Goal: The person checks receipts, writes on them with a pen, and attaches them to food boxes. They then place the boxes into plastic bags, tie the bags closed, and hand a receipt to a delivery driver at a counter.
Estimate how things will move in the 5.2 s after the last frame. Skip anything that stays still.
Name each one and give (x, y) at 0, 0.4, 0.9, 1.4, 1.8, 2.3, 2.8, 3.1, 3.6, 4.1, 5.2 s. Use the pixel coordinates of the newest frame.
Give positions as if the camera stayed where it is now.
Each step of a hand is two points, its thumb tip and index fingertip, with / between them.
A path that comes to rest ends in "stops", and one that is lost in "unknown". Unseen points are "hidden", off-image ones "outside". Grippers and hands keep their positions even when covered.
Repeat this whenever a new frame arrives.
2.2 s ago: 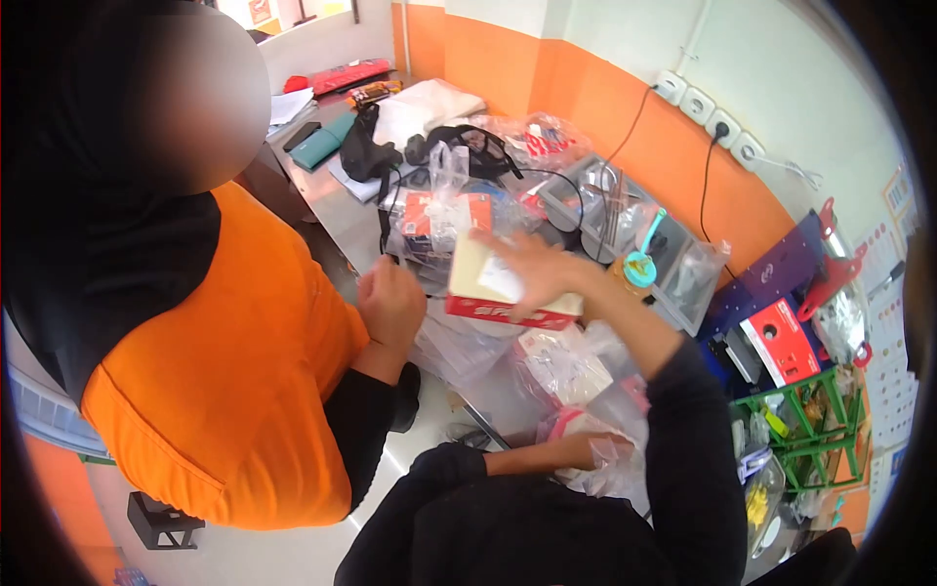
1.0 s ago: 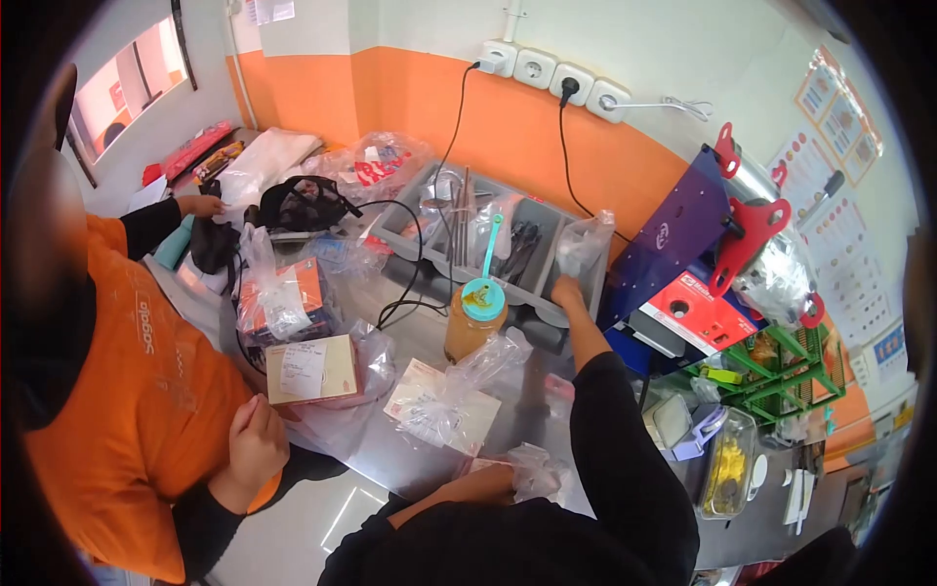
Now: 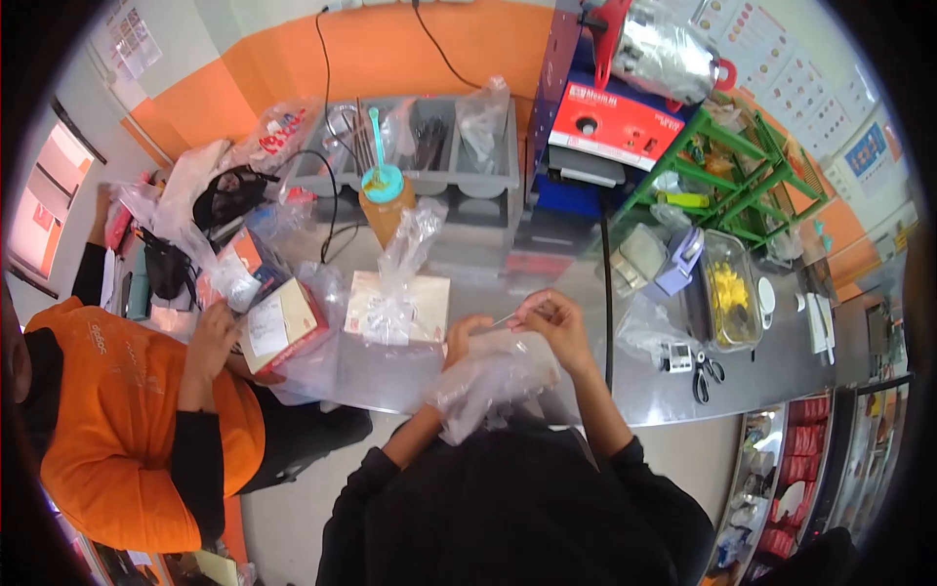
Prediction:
food box in clear plastic bag: (499, 375) (503, 367) (504, 364) (509, 366) (506, 368) (504, 368) (505, 366) (506, 365) (521, 357) (508, 370) (512, 344)
left hand: (500, 346)/(493, 328) (501, 377)/(512, 360) (506, 363)/(507, 334) (505, 357)/(494, 337) (506, 357)/(500, 339) (508, 357)/(498, 337) (507, 354)/(504, 338) (508, 354)/(505, 334) (527, 349)/(518, 330) (539, 378)/(545, 347) (466, 445)/(424, 399)
right hand: (524, 312)/(524, 308) (538, 364)/(534, 363) (531, 373)/(533, 366) (511, 377)/(511, 374) (504, 377)/(508, 373) (503, 376)/(507, 371) (509, 377)/(514, 373) (535, 378)/(532, 369) (525, 392)/(534, 385) (522, 388)/(537, 343) (567, 345)/(594, 320)

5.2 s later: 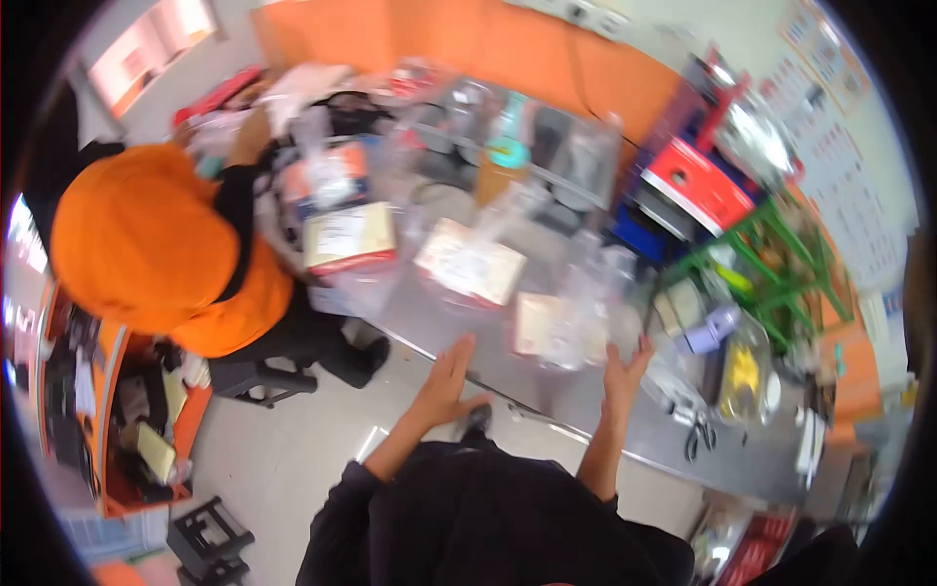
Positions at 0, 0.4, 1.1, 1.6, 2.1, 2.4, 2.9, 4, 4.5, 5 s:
white printed receipt: hidden hidden (78, 206) (78, 206) (70, 198) (59, 230) (118, 447) (465, 414) (467, 314) (444, 296)
curled white receipt: hidden hidden (70, 214) (70, 214) (60, 219) (31, 268) (176, 463) (394, 373) (439, 283) hidden
left hand: (487, 400)/(468, 343) (236, 507)/(227, 493) (115, 468)/(115, 466) (50, 238)/(49, 235) (59, 223)/(59, 222) (33, 267)/(32, 271) (166, 454)/(171, 452) (387, 352)/(417, 330) (438, 259)/(447, 241) (424, 276)/(429, 266)
right hand: (607, 342)/(634, 333) (304, 347)/(326, 338) (75, 323)/(75, 320) (72, 203)/(78, 190) (77, 196)/(79, 184) (63, 240)/(67, 230) (119, 476)/(126, 472) (478, 407)/(475, 399) (482, 313)/(496, 270) (462, 290)/(465, 251)

